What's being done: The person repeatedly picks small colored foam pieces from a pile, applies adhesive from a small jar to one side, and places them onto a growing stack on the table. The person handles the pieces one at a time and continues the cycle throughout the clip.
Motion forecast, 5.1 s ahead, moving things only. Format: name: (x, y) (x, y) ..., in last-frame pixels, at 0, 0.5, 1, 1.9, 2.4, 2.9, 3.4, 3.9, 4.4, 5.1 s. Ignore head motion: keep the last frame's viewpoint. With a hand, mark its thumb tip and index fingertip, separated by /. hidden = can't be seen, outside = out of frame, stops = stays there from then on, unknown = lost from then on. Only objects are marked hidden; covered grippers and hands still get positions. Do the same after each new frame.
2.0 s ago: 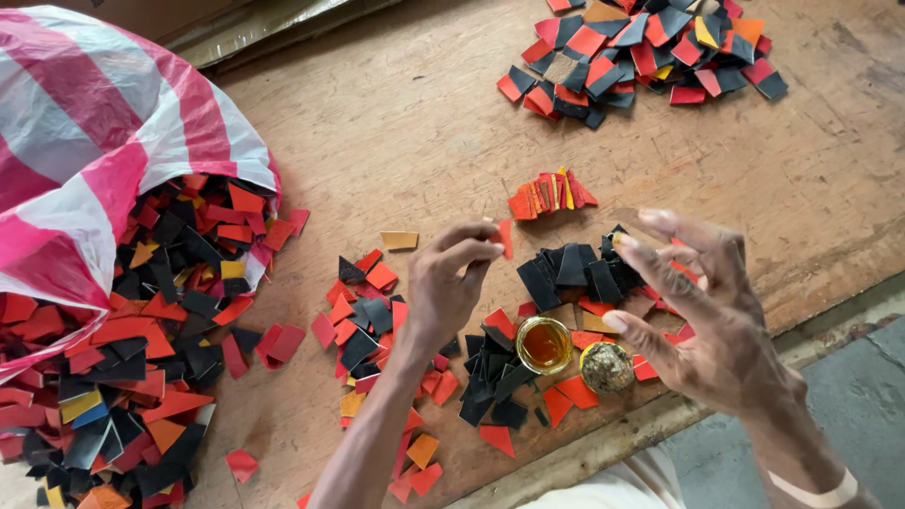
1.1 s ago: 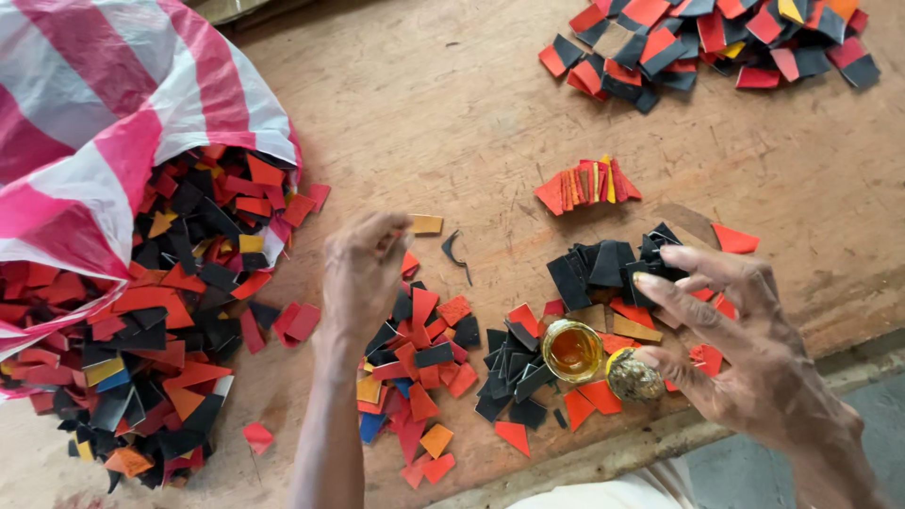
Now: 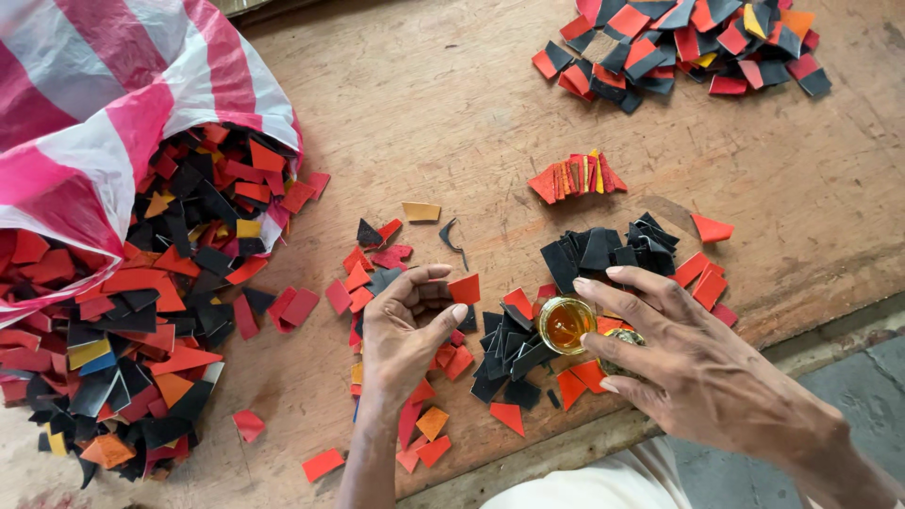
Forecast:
red foam piece: (464, 288) (490, 314) (505, 321) (545, 187) stops
red foam piece: hidden hidden hidden hidden (453, 291) (440, 289) (467, 288) (501, 316) (505, 326) (510, 244)
left hand: (463, 310)/(448, 272) (482, 318)/(482, 291) (498, 320)/(498, 299) (535, 208)/(542, 196) (449, 303)/(438, 288) (445, 303)/(430, 299) (470, 308)/(461, 269) (488, 316)/(489, 294) (497, 324)/(497, 301) (497, 258)/(497, 248)
right hand: (611, 391)/(594, 349) (566, 409)/(549, 320) (547, 395)/(527, 329) (627, 362)/(620, 302) (596, 402)/(578, 329) (555, 372)/(550, 321) (610, 391)/(597, 346) (564, 415)/(546, 320) (554, 406)/(531, 322) (620, 330)/(613, 249)

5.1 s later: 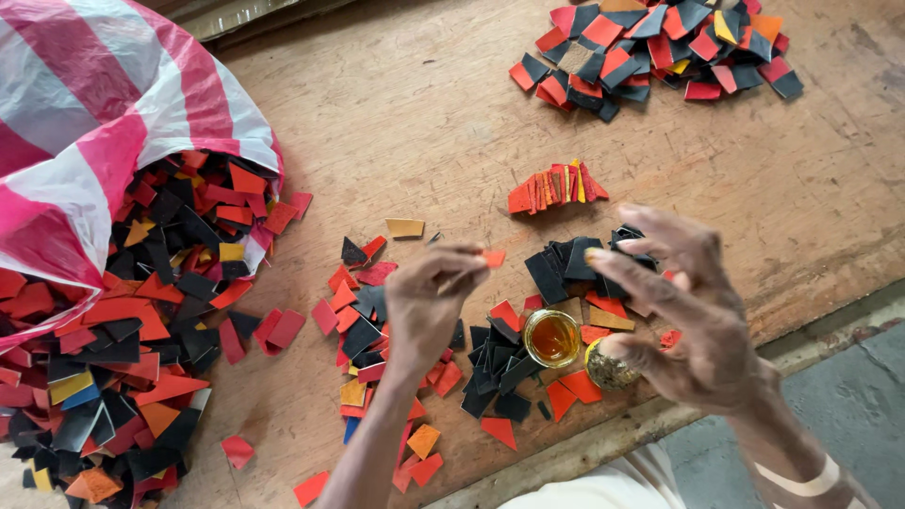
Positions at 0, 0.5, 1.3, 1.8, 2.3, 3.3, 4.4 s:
red foam piece: (492, 259) (520, 195) (516, 198) (516, 198) (516, 198) (516, 198) hidden
red foam piece: (408, 304) (408, 304) (408, 304) (402, 295) (455, 301) (485, 329) (516, 195)
left hand: (482, 271)/(482, 261) (509, 214)/(520, 205) (400, 287)/(390, 290) (411, 296)/(398, 267) (447, 312)/(440, 285) (471, 325)/(476, 305) (502, 211)/(517, 205)
right hand: (602, 344)/(591, 262) (621, 343)/(613, 274) (589, 419)/(559, 333) (544, 387)/(535, 331) (597, 402)/(594, 347) (523, 450)/(486, 384) (614, 350)/(616, 260)

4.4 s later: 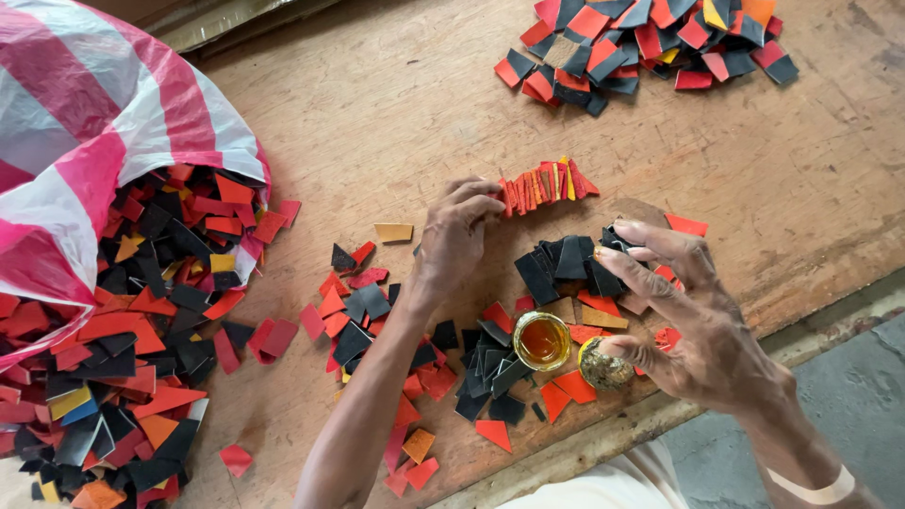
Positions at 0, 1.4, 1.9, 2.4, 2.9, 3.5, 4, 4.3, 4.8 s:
red foam piece: (441, 383) (436, 357) (450, 329) (484, 337) (475, 327) (498, 198) stops
left hand: (492, 210)/(507, 204) (432, 354)/(423, 333) (452, 348)/(444, 320) (476, 350)/(474, 311) (467, 345)/(463, 308) (483, 213)/(489, 207) (476, 234)/(492, 221) (458, 321)/(476, 313) (461, 335)/(450, 330)
right hand: (604, 352)/(603, 260) (533, 387)/(527, 332) (591, 408)/(583, 356) (516, 406)/(492, 321) (508, 423)/(477, 362) (590, 392)/(574, 331) (574, 412)/(557, 335) (553, 391)/(529, 332) (589, 393)/(565, 335)

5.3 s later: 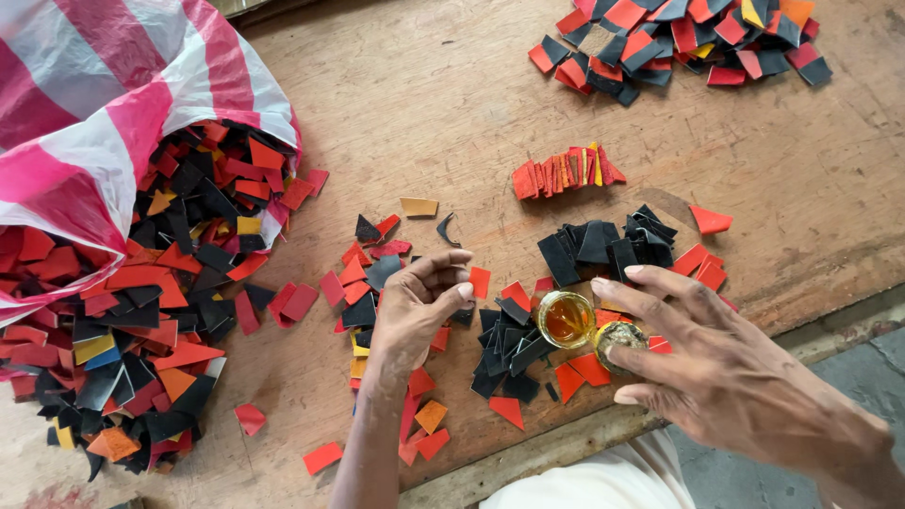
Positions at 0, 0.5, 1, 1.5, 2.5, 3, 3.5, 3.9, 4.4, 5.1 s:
red foam piece: (478, 281) (473, 277) (477, 285) (487, 295) (527, 180) (519, 182) stops
red foam piece: hidden hidden hidden hidden hidden hidden (419, 297) (451, 280) (475, 283) (499, 294)
left hand: (469, 288)/(467, 260) (473, 286)/(478, 268) (473, 293)/(481, 266) (476, 293)/(477, 276) (507, 199)/(519, 193) (410, 277)/(411, 268) (415, 301)/(416, 290) (447, 286)/(442, 269) (478, 290)/(467, 268) (486, 293)/(488, 268)
right hand: (624, 401)/(616, 353) (572, 376)/(556, 302) (538, 384)/(519, 291) (518, 387)/(498, 295) (622, 364)/(605, 294) (607, 366)/(593, 298) (593, 375)/(580, 303) (571, 373)/(555, 296) (555, 375)/(538, 282) (526, 361)/(507, 274)

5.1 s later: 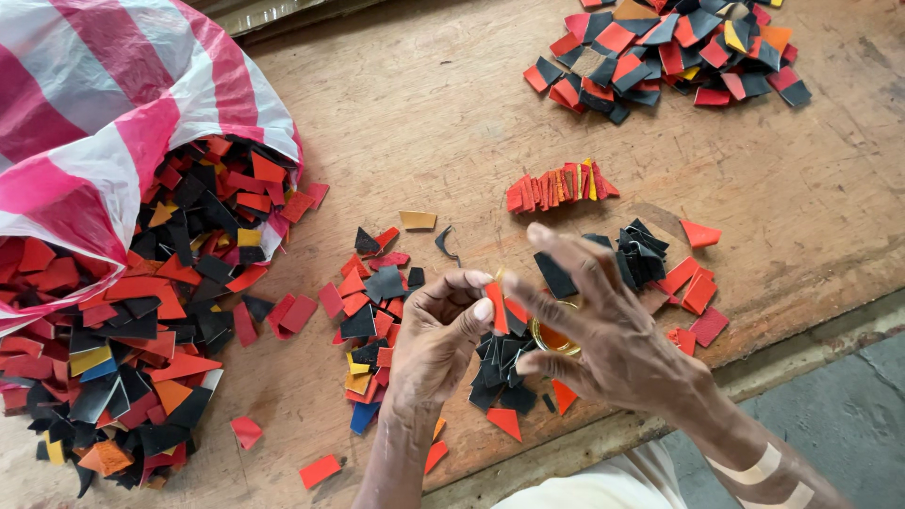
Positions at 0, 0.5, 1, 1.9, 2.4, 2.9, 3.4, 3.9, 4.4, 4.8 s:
red foam piece: (496, 305) (486, 301) (504, 220) (511, 197) stops
red foam piece: (512, 307) (512, 307) (512, 307) (512, 307) (515, 307) (499, 286) (479, 269) (476, 270) (518, 264) (594, 300)
left hand: (483, 305)/(485, 280) (475, 299)/(475, 276) (493, 237)/(496, 231) (435, 284)/(444, 268) (504, 302)/(504, 295) (485, 273)/(487, 269) (468, 270)/(468, 267) (463, 277)/(473, 263) (504, 257)/(504, 245) (583, 253)/(589, 239)
right hand: (524, 371)/(504, 286) (534, 413)/(499, 338) (626, 307)/(621, 222) (593, 387)/(569, 307) (589, 396)/(556, 326) (569, 379)/(554, 320) (601, 388)/(579, 336) (605, 398)/(588, 351) (612, 397)/(601, 347) (608, 407)/(602, 360)

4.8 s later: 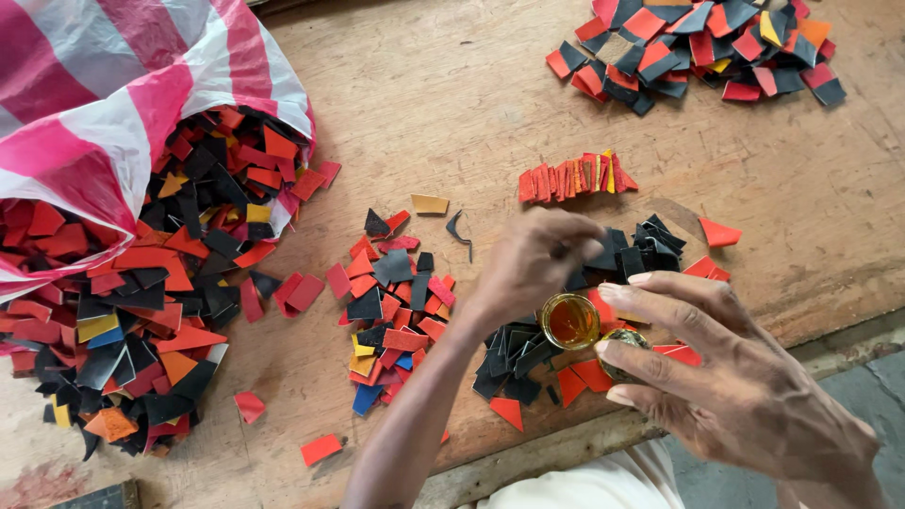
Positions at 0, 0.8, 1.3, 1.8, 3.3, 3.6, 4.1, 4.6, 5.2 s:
crimson foam piece: hidden (442, 265) (458, 263) (510, 290) (529, 188) stops
red foam piece: hidden hidden hidden hidden hidden hidden (438, 277) (480, 268) (504, 285)
left hand: (597, 247)/(604, 233) (442, 267)/(442, 259) (463, 268)/(461, 251) (499, 287)/(504, 264) (513, 211)/(526, 204) (461, 228)/(472, 220) (437, 279)/(429, 277) (475, 281)/(468, 254) (494, 295)/(490, 262)
right hand: (614, 403)/(611, 356) (604, 386)/(591, 337) (588, 366)/(571, 311) (545, 382)/(531, 283) (598, 381)/(578, 303) (607, 377)/(595, 303) (593, 382)/(577, 302) (541, 378)/(534, 276) (532, 368)/(530, 275)

